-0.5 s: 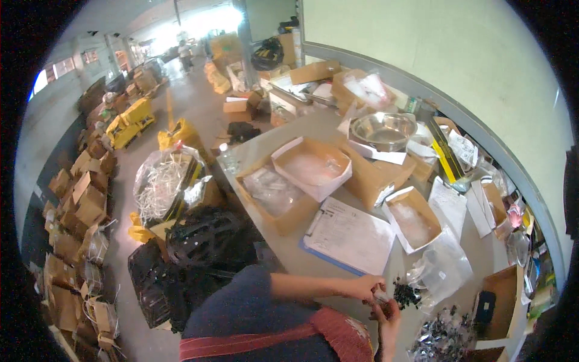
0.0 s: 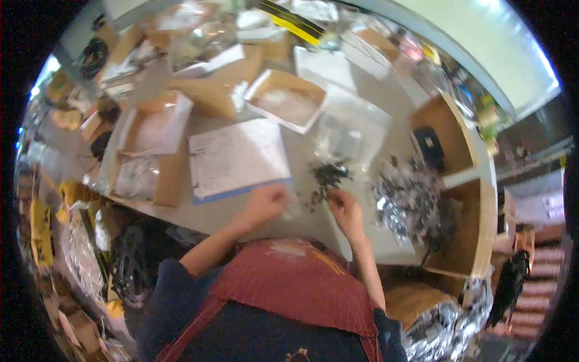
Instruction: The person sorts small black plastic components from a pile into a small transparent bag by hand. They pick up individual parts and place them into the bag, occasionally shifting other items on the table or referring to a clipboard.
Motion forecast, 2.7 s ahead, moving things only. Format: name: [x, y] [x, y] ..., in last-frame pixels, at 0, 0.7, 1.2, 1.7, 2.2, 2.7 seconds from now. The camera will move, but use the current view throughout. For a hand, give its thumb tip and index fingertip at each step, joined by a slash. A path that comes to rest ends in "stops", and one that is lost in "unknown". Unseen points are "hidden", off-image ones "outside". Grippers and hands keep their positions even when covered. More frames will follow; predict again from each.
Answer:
small transparent plastic bag: [290, 208] [306, 212] [311, 214] [316, 220] stops
left hand: [291, 202]/[287, 200] [307, 211]/[303, 208] [316, 221]/[313, 211] [317, 226]/[321, 215] [316, 230]/[319, 220] [316, 229]/[319, 220]
right hand: [329, 205]/[330, 199] [347, 225]/[348, 210] [345, 225]/[345, 221] [330, 225]/[329, 216] [340, 218]/[338, 206] [350, 218]/[346, 210]

